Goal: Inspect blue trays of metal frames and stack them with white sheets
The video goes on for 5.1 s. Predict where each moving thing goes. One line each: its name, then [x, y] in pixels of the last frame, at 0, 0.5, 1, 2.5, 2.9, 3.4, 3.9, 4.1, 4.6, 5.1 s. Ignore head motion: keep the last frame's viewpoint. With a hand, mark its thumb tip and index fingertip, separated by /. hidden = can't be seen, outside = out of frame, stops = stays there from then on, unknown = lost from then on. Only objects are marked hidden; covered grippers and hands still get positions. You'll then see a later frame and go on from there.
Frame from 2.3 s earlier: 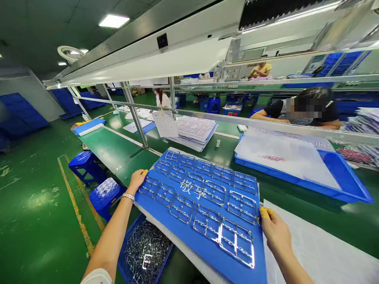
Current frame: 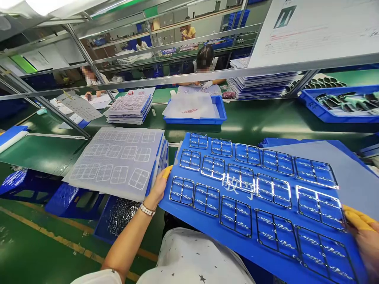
blue tray of metal frames: [249, 197] [243, 193] [247, 195] [242, 190] [238, 189] [231, 184] [222, 180] [220, 180] [226, 189] [230, 196]
shiny metal frame: [240, 178] [235, 176] [239, 177] [235, 173] [235, 172] [228, 169] [220, 168] [219, 170] [224, 178] [228, 183]
left hand: [171, 167]/[175, 166] [168, 168]/[172, 166] [170, 169]/[173, 166] [172, 170]/[170, 167] [171, 168]/[170, 166] [169, 165]/[168, 163] [167, 165]/[166, 163] [163, 164]/[164, 164] [161, 165]/[163, 168] [157, 170]/[161, 172]

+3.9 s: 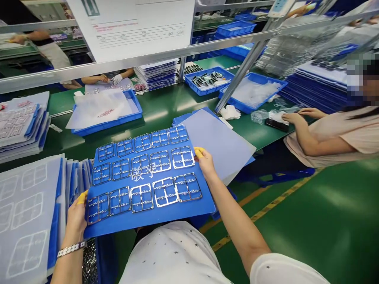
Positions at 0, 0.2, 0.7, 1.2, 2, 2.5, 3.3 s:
blue tray of metal frames: [145, 177] [144, 178] [146, 187] [151, 191] [152, 188] [153, 186] [159, 189]
shiny metal frame: [140, 167] [140, 169] [142, 177] [146, 179] [147, 178] [148, 176] [155, 177]
left hand: [89, 193]/[89, 191] [84, 194]/[87, 193] [73, 204]/[81, 203] [70, 212]/[80, 210] [75, 210]/[86, 208] [74, 209]/[85, 206] [79, 213]/[89, 207]
right hand: [194, 149]/[192, 149] [195, 151]/[192, 151] [204, 160]/[201, 159] [208, 162]/[204, 161] [205, 160]/[202, 159] [206, 158]/[202, 157] [213, 159]/[210, 158]

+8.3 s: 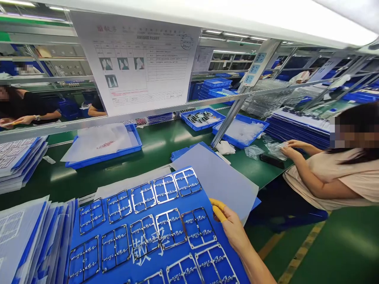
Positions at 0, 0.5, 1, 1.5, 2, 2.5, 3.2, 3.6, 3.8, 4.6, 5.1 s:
blue tray of metal frames: [151, 241] [149, 241] [154, 248] [159, 239] [159, 232] [154, 227] [152, 221] [151, 218] [148, 220] [146, 222] [147, 226]
shiny metal frame: [144, 235] [143, 236] [148, 234] [152, 227] [151, 217] [147, 212] [145, 206] [144, 203] [142, 205] [140, 207] [141, 209]
right hand: [211, 206]/[205, 201] [211, 205]/[204, 202] [212, 210]/[208, 202] [210, 209]/[210, 201] [208, 205]/[206, 195] [201, 198]/[201, 191] [196, 190]/[196, 185] [194, 188]/[193, 184] [192, 187]/[191, 184] [190, 190]/[190, 185] [192, 193]/[192, 187]

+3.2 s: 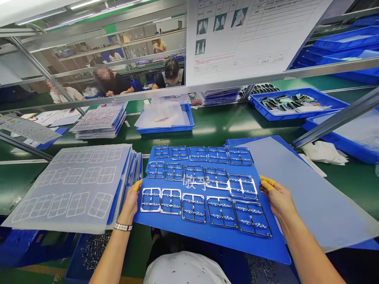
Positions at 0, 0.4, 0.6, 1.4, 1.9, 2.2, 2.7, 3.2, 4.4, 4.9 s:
blue tray of metal frames: [200, 188] [199, 186] [195, 186] [193, 187] [194, 190] [195, 190] [193, 192] [192, 191] [184, 171] [187, 184]
shiny metal frame: [195, 175] [193, 173] [191, 173] [190, 174] [190, 176] [191, 177] [190, 179] [189, 179] [182, 162] [185, 177]
left hand: [142, 181]/[146, 180] [144, 177]/[146, 177] [142, 177]/[146, 178] [140, 180]/[143, 178] [139, 183]/[140, 180] [138, 185]/[139, 181] [137, 187]/[138, 183] [138, 188]/[140, 183] [140, 170]/[141, 170] [145, 178]/[147, 181]
right hand: [258, 182]/[258, 178] [254, 179]/[253, 175] [252, 178]/[250, 174] [249, 179]/[248, 176] [251, 183]/[250, 178] [252, 184]/[252, 179] [251, 185]/[250, 180] [250, 184]/[248, 179] [227, 159]/[226, 161] [226, 177]/[226, 177]

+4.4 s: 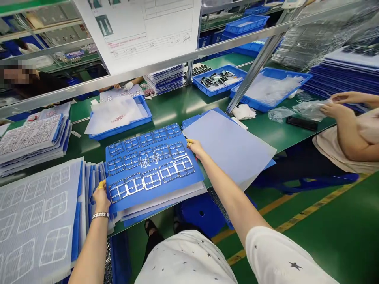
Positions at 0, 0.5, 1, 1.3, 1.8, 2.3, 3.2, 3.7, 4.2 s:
blue tray of metal frames: [152, 164] [159, 174] [161, 176] [159, 177] stops
shiny metal frame: [147, 157] [155, 169] [157, 171] [157, 172] [157, 173] [152, 172] [113, 194] [108, 195] [102, 201]
left hand: [105, 182]/[106, 181] [115, 188]/[119, 189] [118, 194]/[120, 194] [122, 203]/[121, 199] [135, 228]/[137, 222] [133, 208]/[138, 202] [94, 199]/[107, 195] [81, 195]/[93, 200] [78, 193]/[93, 199]
right hand: [184, 140]/[184, 142] [189, 155]/[189, 155] [191, 157]/[190, 156] [168, 171]/[166, 171] [164, 175]/[163, 176] [156, 174]/[156, 175] [129, 188]/[125, 185] [119, 181]/[130, 184] [109, 199]/[120, 197]

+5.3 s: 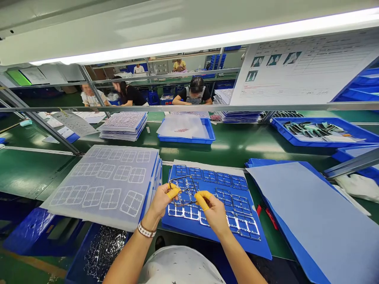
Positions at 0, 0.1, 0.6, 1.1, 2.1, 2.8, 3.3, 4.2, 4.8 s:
shiny metal frame: [184, 190] [184, 191] [184, 190] [185, 190] [190, 190] [189, 192] [186, 194] [191, 194] [191, 193]
left hand: [182, 188]/[178, 191] [181, 188]/[178, 192] [182, 186]/[177, 190] [181, 185]/[178, 187] [172, 182]/[176, 184] [182, 184]/[182, 189] [179, 185]/[180, 193] [181, 190]/[183, 198] [182, 187]/[182, 196]
right hand: [196, 194]/[194, 197] [195, 195]/[194, 198] [196, 195]/[194, 196] [195, 193]/[193, 194] [197, 194]/[197, 202] [191, 203]/[191, 209] [193, 200]/[192, 206] [204, 195]/[203, 200] [204, 197]/[203, 203]

